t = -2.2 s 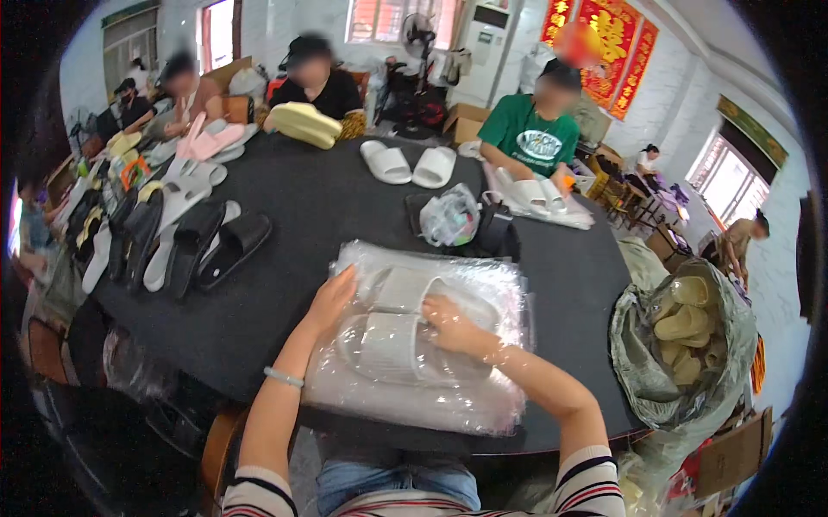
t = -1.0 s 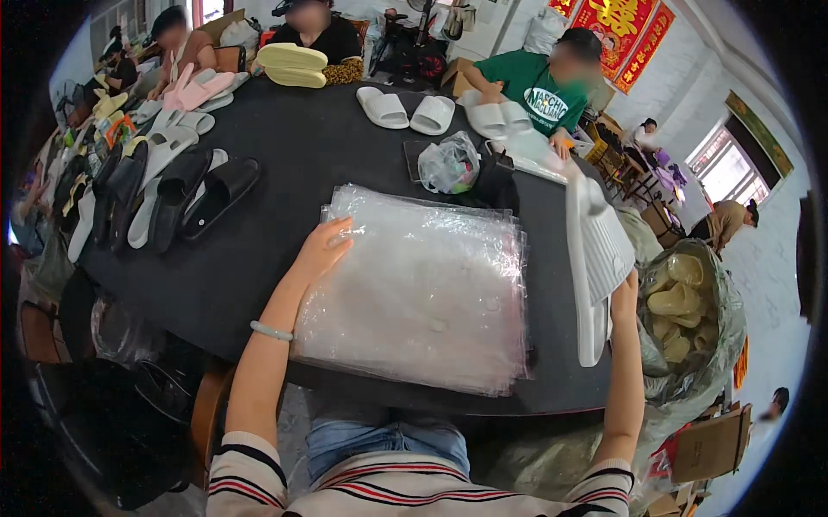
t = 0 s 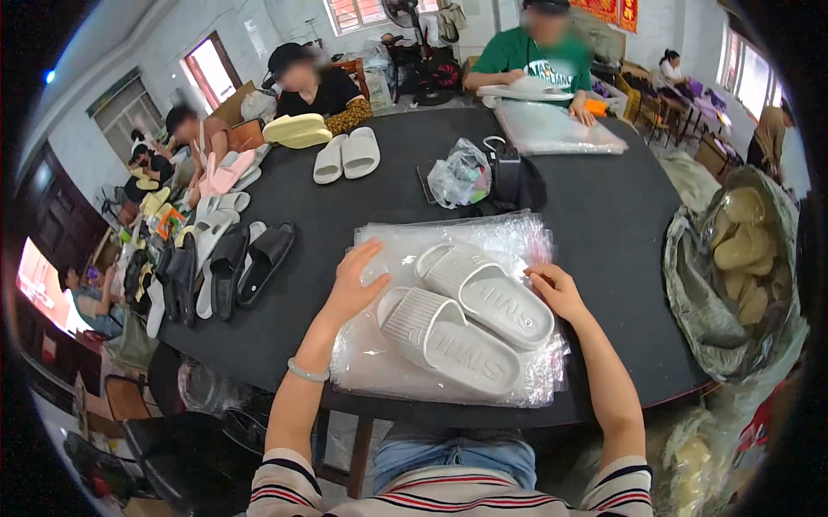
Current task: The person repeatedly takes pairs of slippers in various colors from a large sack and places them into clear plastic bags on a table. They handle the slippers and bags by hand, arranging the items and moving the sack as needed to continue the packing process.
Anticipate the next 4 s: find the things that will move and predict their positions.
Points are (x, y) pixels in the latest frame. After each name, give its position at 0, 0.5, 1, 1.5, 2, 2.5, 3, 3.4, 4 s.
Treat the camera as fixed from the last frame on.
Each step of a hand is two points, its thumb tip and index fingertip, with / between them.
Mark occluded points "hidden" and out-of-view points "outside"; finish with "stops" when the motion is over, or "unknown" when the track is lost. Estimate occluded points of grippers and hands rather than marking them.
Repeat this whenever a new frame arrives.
pair of white slippers: (466, 317) (467, 312) (249, 263) (195, 216) (195, 216) (195, 216) (195, 216) hidden hidden
left hand: (391, 284)/(385, 248) (440, 306)/(441, 300) (229, 254)/(229, 250) (230, 265)/(216, 240) (276, 282)/(254, 272) (259, 270)/(241, 265) (252, 259)/(234, 255) (250, 270)/(231, 261) (260, 289)/(246, 285)
right hand: (534, 277)/(529, 272) (532, 294)/(523, 279) (532, 299)/(527, 281) (531, 299)/(525, 282) (535, 301)/(530, 284) (541, 304)/(535, 288) (547, 306)/(539, 292) (528, 303)/(523, 287) (651, 232)/(675, 201)

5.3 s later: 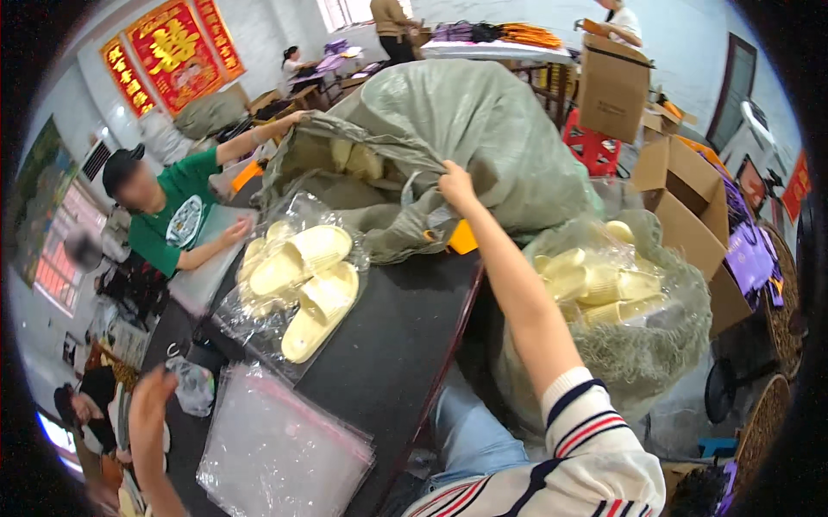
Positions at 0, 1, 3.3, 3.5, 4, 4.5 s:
large gray-green woven sack: (433, 155) (354, 197) (279, 72) (283, 118) (208, 121) (229, 130)
left hand: (152, 406)/(158, 380) (225, 313)/(240, 303) (275, 289)/(279, 279) (288, 288)/(289, 274) (237, 277)/(256, 254) (231, 306)/(227, 294)
right hand: (436, 177)/(431, 164) (352, 252)/(345, 216) unknown

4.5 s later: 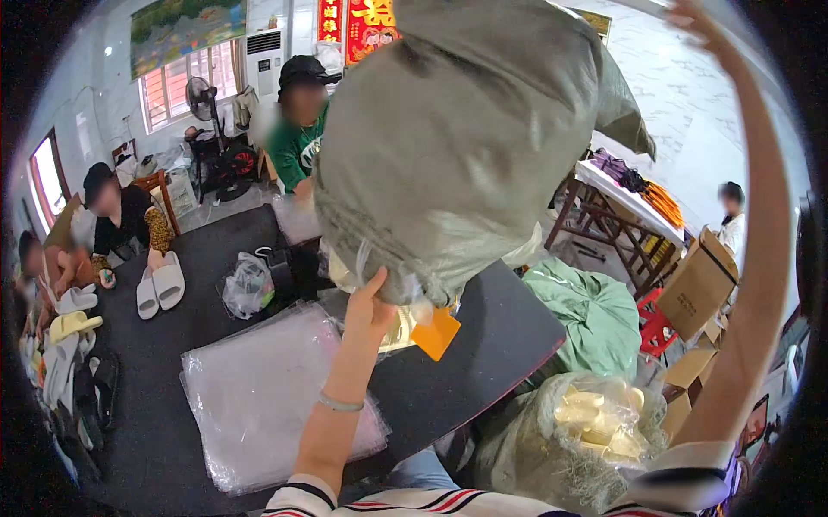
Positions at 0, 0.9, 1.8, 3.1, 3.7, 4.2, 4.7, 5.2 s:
large gray-green woven sack: (459, 149) (464, 171) (463, 188) (506, 213) (465, 239) stops
pair of yellow slippers: (399, 330) (399, 330) (399, 330) (399, 330) (399, 330) (399, 330) (326, 368) (367, 380)
clear plastic slipper bag: (396, 330) (396, 330) (396, 330) (396, 330) (396, 330) (396, 330) (321, 371) (356, 390)
stack of clear plastic bags: (274, 398) (274, 398) (274, 398) (266, 412) (259, 412) (250, 426) stops
left hand: (366, 266)/(361, 253) (385, 234)/(385, 235) (443, 213)/(442, 214) (224, 391)/(207, 367) (215, 408)/(197, 391) stops
right hand: (653, 4)/outside (570, 102)/(573, 99) (474, 242)/(491, 199) (520, 260)/(529, 252) (484, 320)/(490, 310) (413, 379)/(428, 348) (400, 374)/(378, 356) (461, 361)/(467, 356)

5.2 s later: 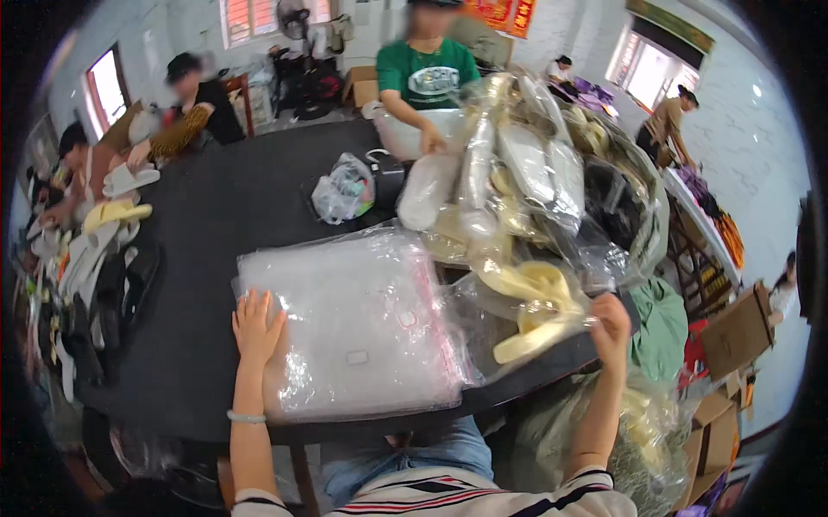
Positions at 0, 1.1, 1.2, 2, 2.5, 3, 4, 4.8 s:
pair of yellow slippers: (533, 308) (329, 302) (325, 302) (337, 319) (341, 319) (330, 310) (333, 314) (335, 315)
clear plastic slipper bag: (517, 317) (339, 307) (335, 307) (337, 323) stops
left hand: (284, 317)/(267, 293) (262, 315)/(241, 288) (259, 315)/(238, 289) (224, 339)/(227, 331) (258, 286)/(259, 286) (240, 254)/(238, 250) (246, 276)/(233, 266) (238, 378)/(227, 355)
right hand: (585, 321)/(591, 317) (432, 260)/(428, 256) (425, 273)/(423, 268) (426, 284)/(424, 275) (421, 319)/(424, 300) (429, 340)/(426, 326) (439, 277)/(413, 255) (397, 342)/(385, 329)

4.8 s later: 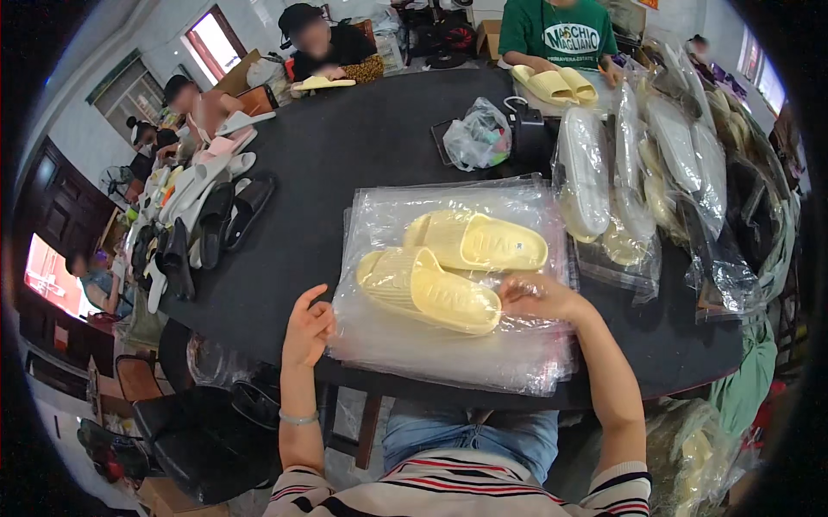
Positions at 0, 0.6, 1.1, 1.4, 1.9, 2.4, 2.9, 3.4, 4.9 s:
pair of yellow slippers: (450, 269) (452, 270) (487, 274) (482, 275) (536, 279) (530, 314) (419, 267) (441, 261) (214, 250)
clear plastic slipper bag: (450, 279) (452, 277) (462, 281) (450, 283) (450, 286) (431, 290) stops
left hand: (331, 314)/(326, 290) (344, 280)/(338, 252) (388, 279)/(378, 250) (403, 281)/(390, 251) (406, 282)/(391, 251) (426, 292)/(401, 252) (389, 265)/(375, 243) (432, 288)/(424, 258) (375, 237)/(364, 210)
right hand: (509, 312)/(499, 294) (494, 319)/(489, 282) (549, 297)/(539, 263) (501, 294)/(497, 260) (556, 284)/(551, 266) (562, 258)/(548, 233) (481, 270)/(476, 254) (513, 249)/(514, 232) (489, 282)/(486, 256)

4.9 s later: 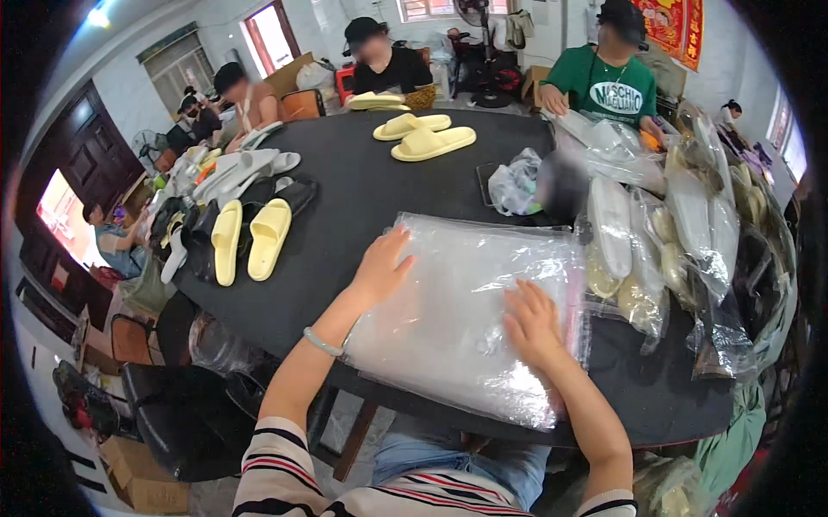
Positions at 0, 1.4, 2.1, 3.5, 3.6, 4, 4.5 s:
left hand: (412, 259)/(406, 232) (388, 235)/(390, 236) (392, 232)/(385, 225) (396, 234)/(384, 219) (395, 234)/(382, 219) (387, 233)/(376, 218) (380, 234)/(366, 224)
right hand: (511, 320)/(512, 295) (501, 328)/(510, 295) (530, 300)/(540, 266) (535, 304)/(544, 278) (533, 304)/(544, 278) unknown

